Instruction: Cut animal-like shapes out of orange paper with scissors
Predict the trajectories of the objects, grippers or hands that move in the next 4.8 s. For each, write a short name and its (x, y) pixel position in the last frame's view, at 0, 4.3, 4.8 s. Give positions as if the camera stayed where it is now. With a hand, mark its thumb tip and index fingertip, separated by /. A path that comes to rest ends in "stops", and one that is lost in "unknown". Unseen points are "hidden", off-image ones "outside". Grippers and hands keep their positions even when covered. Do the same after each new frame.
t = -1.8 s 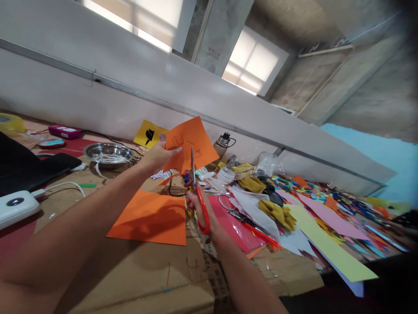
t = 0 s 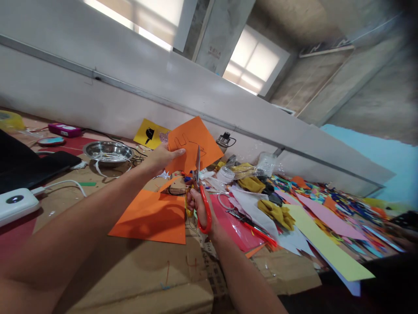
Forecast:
left hand: (189, 150)/(189, 149) (181, 153)/(187, 150) (186, 146)/(193, 145)

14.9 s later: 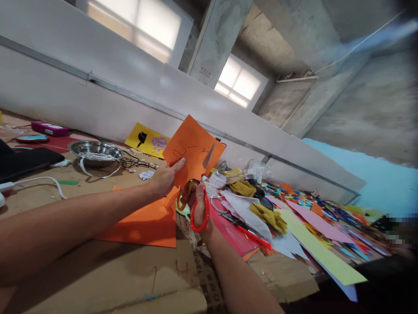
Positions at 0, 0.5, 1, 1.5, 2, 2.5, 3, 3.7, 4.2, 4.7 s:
left hand: (190, 158)/(190, 153) (191, 160)/(190, 156) (191, 160)/(191, 154) (185, 152)/(191, 147) (186, 152)/(185, 141) (187, 154)/(188, 147) (188, 156)/(189, 150) (189, 158)/(188, 146) (192, 163)/(191, 153) (192, 165)/(190, 154)

